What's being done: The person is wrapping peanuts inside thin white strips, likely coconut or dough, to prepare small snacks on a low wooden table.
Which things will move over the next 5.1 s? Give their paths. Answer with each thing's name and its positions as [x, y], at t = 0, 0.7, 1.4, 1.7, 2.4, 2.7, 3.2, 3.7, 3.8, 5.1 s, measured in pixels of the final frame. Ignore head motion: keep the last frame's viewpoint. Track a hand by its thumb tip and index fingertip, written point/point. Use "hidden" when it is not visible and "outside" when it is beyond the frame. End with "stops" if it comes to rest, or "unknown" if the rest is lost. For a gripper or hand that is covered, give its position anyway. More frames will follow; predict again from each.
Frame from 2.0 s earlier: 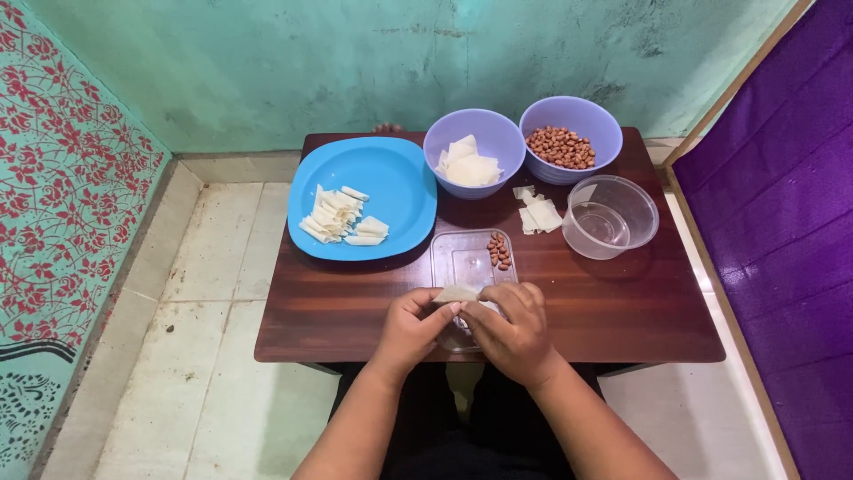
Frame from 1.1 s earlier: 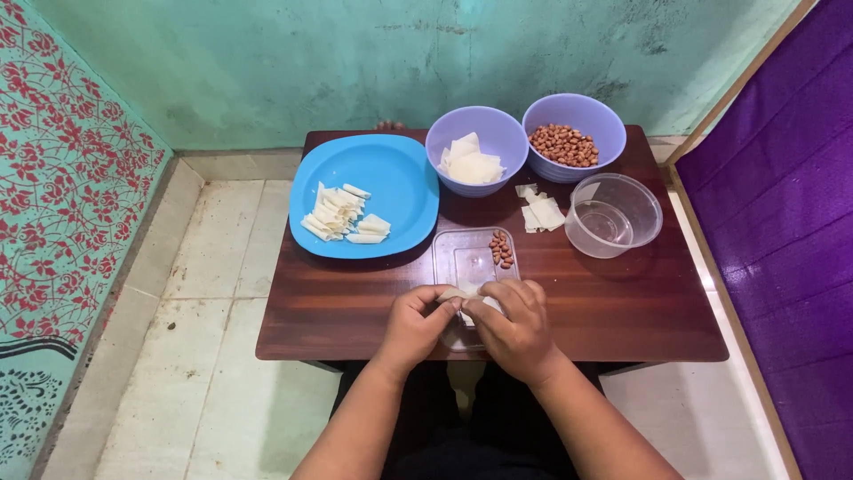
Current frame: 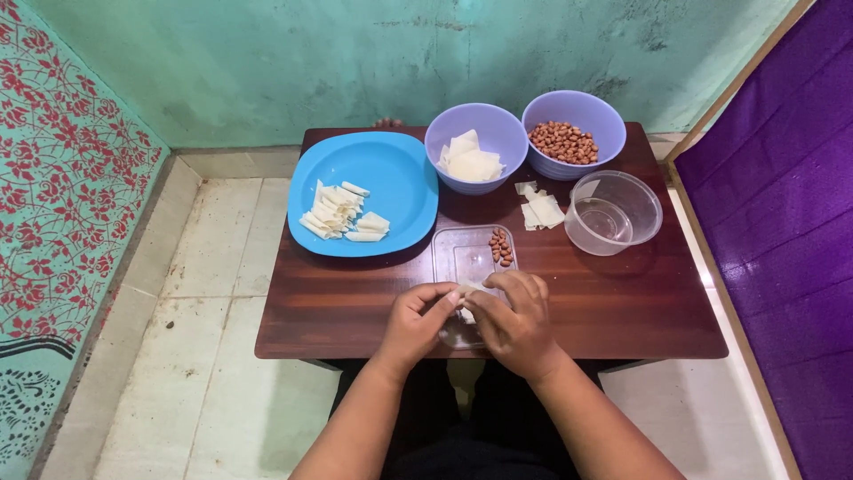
thin white dough wrapper: [467, 291] [456, 293] [456, 298] [453, 295] [449, 292] [453, 296] [459, 298] [452, 296] [448, 298] [368, 219]
left hand: [458, 296]/[466, 291] [460, 303]/[458, 286] [467, 306]/[465, 289] [466, 299]/[463, 294] [461, 298]/[460, 292] [460, 302]/[462, 288] [461, 301]/[461, 287] [453, 298]/[454, 289] [450, 300]/[451, 288] [350, 265]/[347, 255]
right hand: [468, 303]/[469, 299] [484, 310]/[474, 298] [469, 308]/[468, 299] [469, 308]/[467, 298] [468, 321]/[463, 287] [458, 312]/[461, 284] [463, 305]/[468, 295] [458, 301]/[466, 273] [455, 304]/[457, 283] [377, 228]/[377, 228]

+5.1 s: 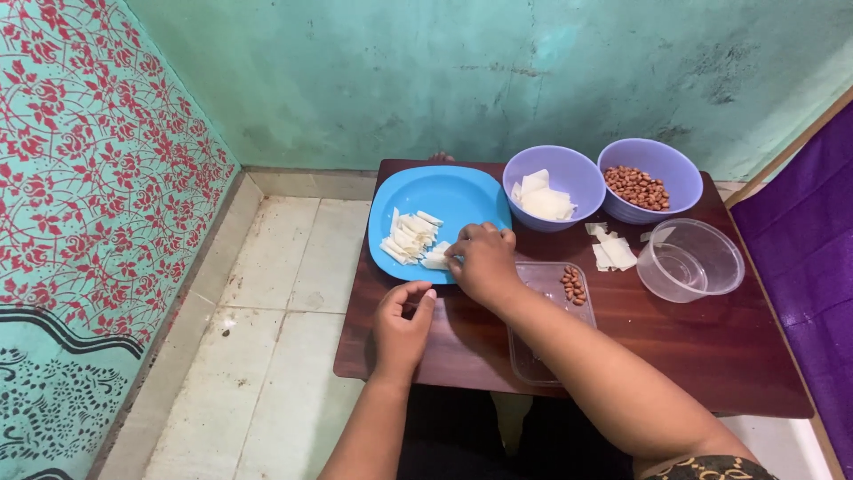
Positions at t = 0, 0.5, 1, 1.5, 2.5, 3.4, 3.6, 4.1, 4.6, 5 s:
thin white dough wrapper: [553, 349] [553, 349] [553, 349] [553, 349] [547, 336] [565, 338] [569, 358] [559, 339] [553, 336] [546, 339]
left hand: [433, 294]/[431, 284] [427, 294]/[425, 283] [427, 293]/[425, 284] [440, 302]/[441, 291] [528, 338]/[525, 331] [519, 330]/[545, 353] [538, 325]/[558, 342] [547, 334]/[540, 322] [549, 338]/[547, 327] [533, 341]/[540, 323]
right hand: [452, 258]/[452, 258] [449, 258]/[449, 259] [453, 255]/[453, 255] [533, 283]/[532, 275] [551, 342]/[553, 332] [580, 355]/[565, 345] [592, 349]/[586, 338] [576, 340]/[577, 309] [577, 320]/[581, 295] [587, 317]/[586, 305]

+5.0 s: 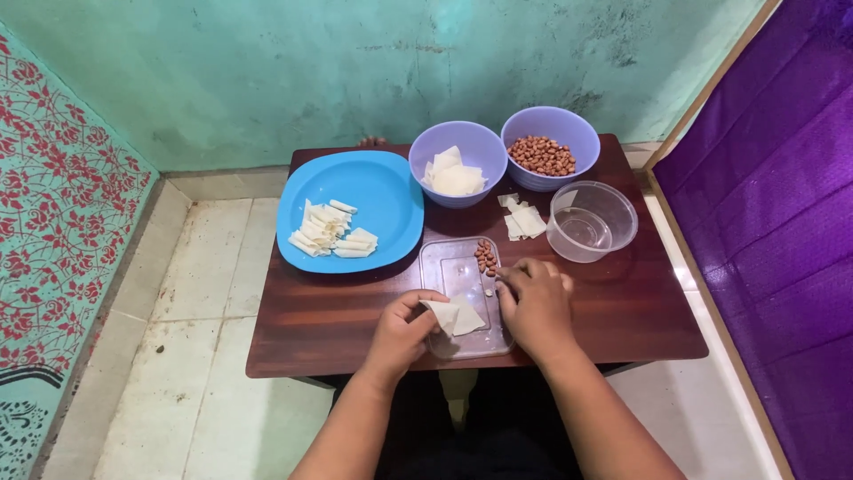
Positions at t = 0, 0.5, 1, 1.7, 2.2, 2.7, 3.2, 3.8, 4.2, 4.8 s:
thin white dough wrapper: [445, 313] [433, 307] [429, 302] [435, 284] [455, 299] [454, 297] [456, 308] stops
left hand: [440, 317]/[447, 298] [433, 310]/[434, 304] [429, 296]/[434, 289] [433, 283]/[434, 291] [446, 289]/[445, 299] [462, 321]/[460, 304] [462, 329]/[457, 311] [465, 330]/[465, 321] [465, 327]/[463, 324] [464, 329]/[465, 316]
right hand: [501, 287]/[499, 276] [500, 291]/[500, 281] [498, 294]/[497, 285] [496, 293]/[499, 289] [474, 314]/[473, 307] [480, 319]/[466, 315] [474, 327]/[463, 320] [470, 331]/[466, 323] [481, 329]/[473, 334] [476, 328]/[473, 332]

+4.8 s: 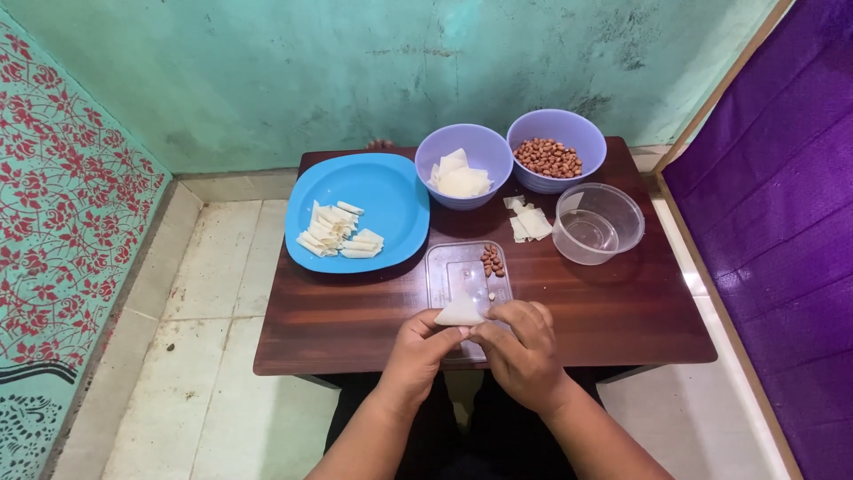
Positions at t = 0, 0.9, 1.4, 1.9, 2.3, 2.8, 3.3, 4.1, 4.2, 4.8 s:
thin white dough wrapper: [460, 313] [459, 302] [466, 300] [469, 303] [469, 304] [464, 310] [472, 311] [470, 308] [468, 309] [414, 288]
left hand: [468, 328]/[469, 316] [468, 316]/[468, 303] [463, 317]/[463, 301] [479, 327]/[474, 300] [470, 318]/[472, 307] [476, 327]/[477, 309] [473, 319]/[475, 311] [473, 316]/[474, 300] [471, 315]/[473, 306] [406, 281]/[408, 276]
right hand: [480, 328]/[477, 331] [474, 320]/[474, 316] [469, 319]/[472, 314] [477, 310]/[482, 306] [481, 321]/[480, 317] [480, 316]/[483, 314] [490, 312]/[497, 268] [481, 317]/[485, 290] [481, 318]/[482, 289] [426, 292]/[423, 252]

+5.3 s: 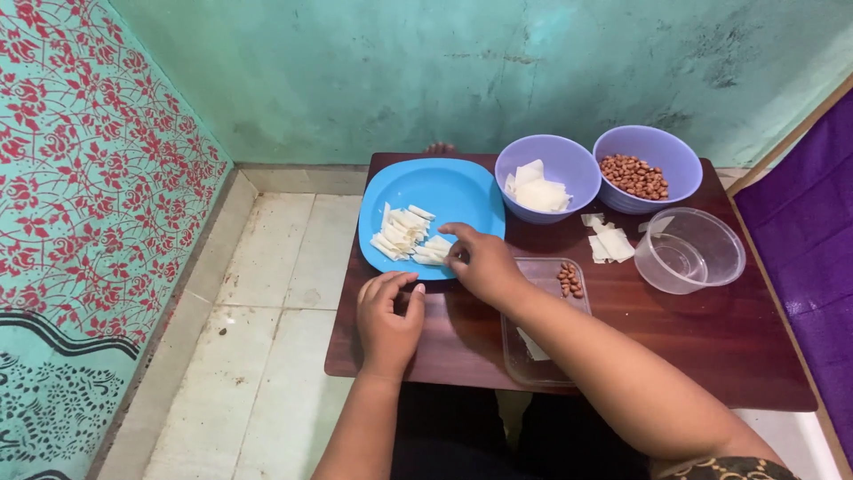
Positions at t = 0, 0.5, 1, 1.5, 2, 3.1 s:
thin white dough wrapper: [444, 245] [426, 245] [444, 244] hidden hidden hidden
thin white dough square: [533, 347] [533, 347] [533, 347] [533, 347] [548, 343] [543, 325]
left hand: [420, 287]/[416, 277] [419, 288]/[415, 277] [430, 293]/[426, 282] [530, 341]/[524, 324] [545, 341]/[549, 337] [538, 340]/[536, 326]
right hand: [451, 262]/[443, 232] [436, 260]/[426, 235] [503, 279]/[500, 254] [558, 349]/[560, 338] [570, 345]/[570, 317] [588, 317]/[585, 300]

